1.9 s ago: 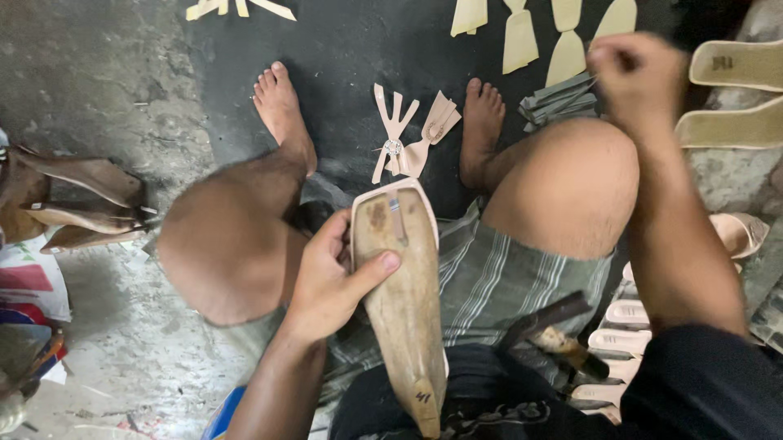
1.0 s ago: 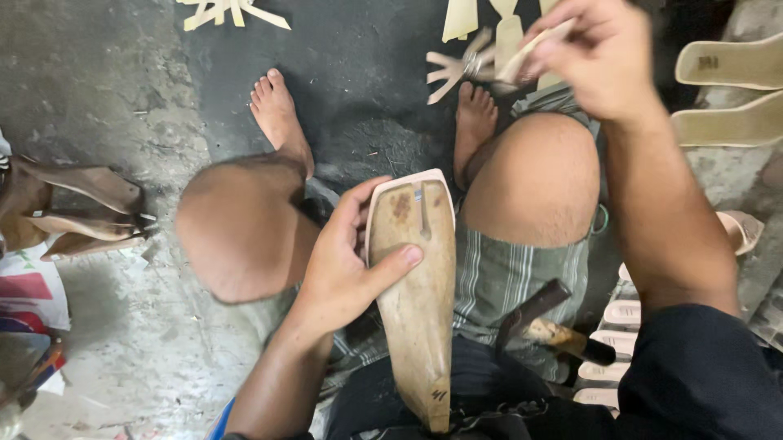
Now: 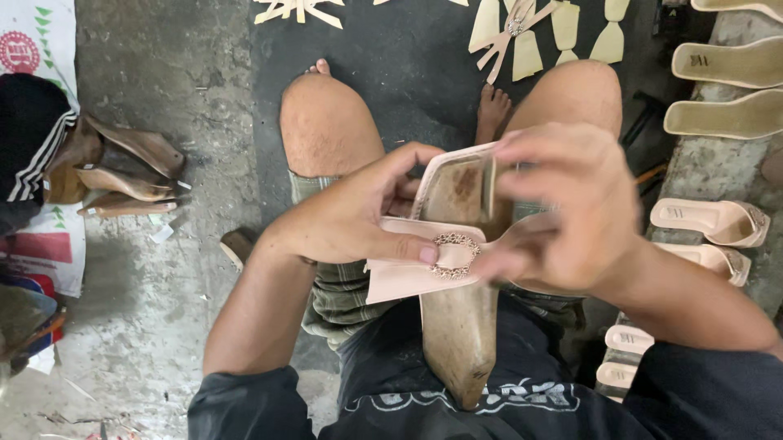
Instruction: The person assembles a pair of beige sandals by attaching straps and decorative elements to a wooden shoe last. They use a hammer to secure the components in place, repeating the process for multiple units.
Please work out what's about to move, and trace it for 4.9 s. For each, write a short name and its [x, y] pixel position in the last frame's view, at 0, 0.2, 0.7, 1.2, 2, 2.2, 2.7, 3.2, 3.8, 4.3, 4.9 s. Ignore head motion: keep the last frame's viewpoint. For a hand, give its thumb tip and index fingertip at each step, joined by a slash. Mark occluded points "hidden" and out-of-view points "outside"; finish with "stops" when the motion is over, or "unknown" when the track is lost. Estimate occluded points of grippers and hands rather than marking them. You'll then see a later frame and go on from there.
wooden shoe last: [460, 291] [457, 288] [472, 290] [472, 289] [462, 295] [463, 289] [524, 304] [537, 309] [535, 291] [538, 301] [520, 263]
beige sandal sole: [456, 263] [452, 263] [471, 265] [470, 265] [463, 275] [464, 269] [504, 260] [512, 260] [505, 255] [509, 268] [509, 234]
wide beige strap with jeweled buckle: [471, 257] [479, 256] [481, 261] [478, 259] [448, 292] [451, 285] [527, 289] [530, 287] [543, 247] [546, 261] [519, 218]
left hand: [436, 256]/[456, 168] [431, 259]/[453, 165] [464, 270]/[471, 167] [461, 268]/[472, 170] [436, 295]/[449, 197] [444, 289]/[454, 191] [505, 290]/[479, 216] [484, 244]/[470, 243] [490, 216]/[501, 226] [489, 268]/[501, 271] [458, 260]/[503, 272]
right hand: [469, 269]/[505, 174] [538, 253]/[538, 211] [537, 222]/[537, 218] [533, 224]/[533, 220] [519, 227]/[514, 219] [512, 237]/[502, 224] [572, 279]/[536, 214] [577, 281]/[545, 235] [584, 225]/[549, 192] [593, 237]/[554, 209] [544, 192]/[526, 167]

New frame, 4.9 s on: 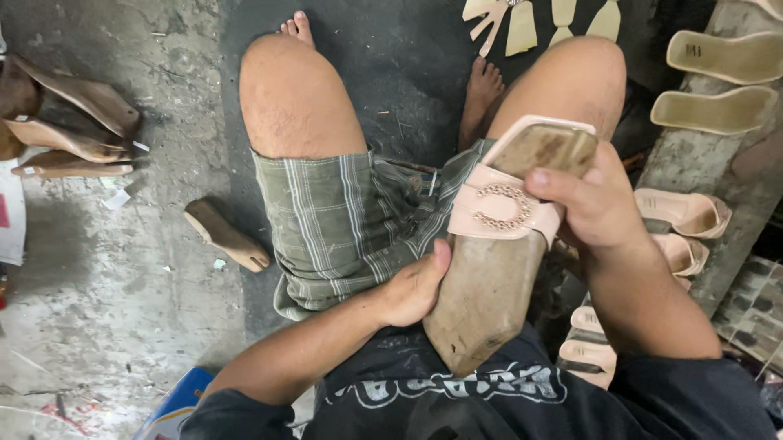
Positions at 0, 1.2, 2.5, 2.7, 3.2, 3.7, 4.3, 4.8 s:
wooden shoe last: [504, 251] [406, 259] [439, 263] [493, 163] [457, 98] [456, 97] [451, 102] [451, 106]
beige sandal sole: [495, 220] [434, 262] [474, 231] [547, 181] [461, 125] [462, 121] [457, 123] [456, 114]
wide beige strap with jeweled buckle: [511, 208] [422, 322] [477, 217] [578, 121] [515, 110] [516, 103] stops
hammer: hidden [582, 242] hidden hidden [554, 244] [581, 173] [539, 165] [605, 255]
left hand: [441, 245]/[484, 257] [392, 294]/[438, 182] [468, 214]/[451, 140] [401, 219]/[404, 115] [400, 112]/[361, 65] [400, 96]/[368, 67] [399, 92]/[367, 59] [398, 74]/[368, 48]
right hand: [537, 181]/[519, 152] [453, 306]/[400, 268] [497, 215]/[508, 175] [588, 172]/[575, 130] [549, 271]/[567, 234] [577, 204]/[572, 163] [564, 204]/[558, 161] [579, 252]/[575, 217]

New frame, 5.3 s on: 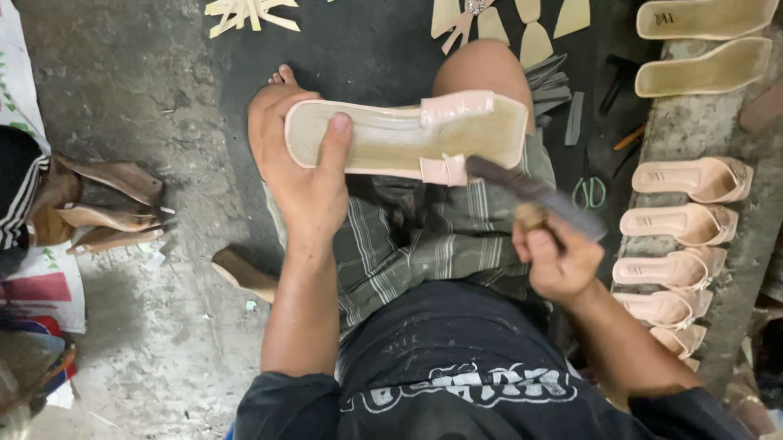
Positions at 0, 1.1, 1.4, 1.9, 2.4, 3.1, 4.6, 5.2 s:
wooden shoe last: [404, 122] [399, 144] [396, 136] [362, 150] [380, 138] [407, 121] [390, 171] [449, 155]
beige sandal sole: [406, 138] [410, 153] [421, 154] [399, 169] [408, 156] [422, 138] [374, 167] [305, 175]
wide beige strap with jeweled buckle: [455, 116] [467, 119] [483, 117] [446, 126] [454, 117] [469, 102] [356, 167] [244, 171]
hammer: [532, 216] [513, 166] [509, 252] stops
small gray strip: [574, 119] [574, 119] [574, 119] [585, 115] [581, 117] [532, 137] hidden hidden
left hand: [345, 115]/[315, 99] [335, 140]/[305, 118] [339, 147]/[295, 123] [319, 176]/[292, 141] unknown
right hand: [551, 235]/[538, 214] [529, 192]/[516, 152] [530, 282]/[520, 260] [580, 121]/[580, 124] [580, 119]/[591, 120] [539, 150]/[551, 125] [446, 205]/[445, 166] [476, 187]/[455, 139]

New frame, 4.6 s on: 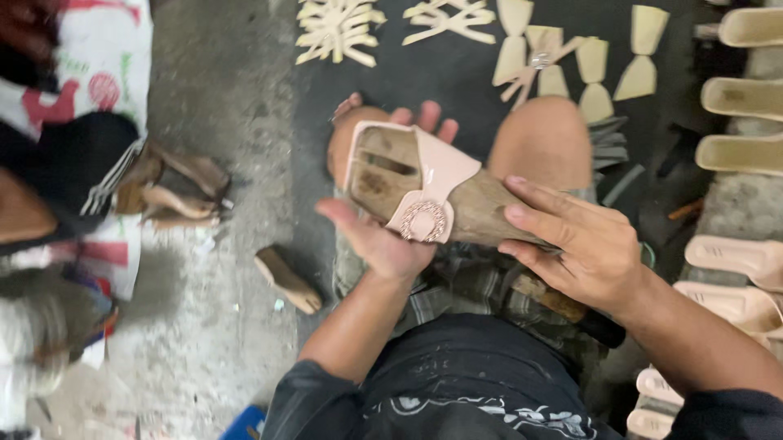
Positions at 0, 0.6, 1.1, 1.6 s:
wooden shoe last: [459, 202] [519, 195] [523, 220] [495, 214]
beige sandal sole: [447, 196] [388, 192] outside outside
wide beige strap with jeweled buckle: [432, 193] [344, 180] outside outside
left hand: [322, 207]/[402, 130] [201, 203]/[300, 119] [498, 263]/[500, 188] [468, 254]/[455, 187]
right hand: [507, 243]/[515, 205] [542, 230]/[527, 182] [745, 212]/[741, 200] [717, 199]/[706, 193]

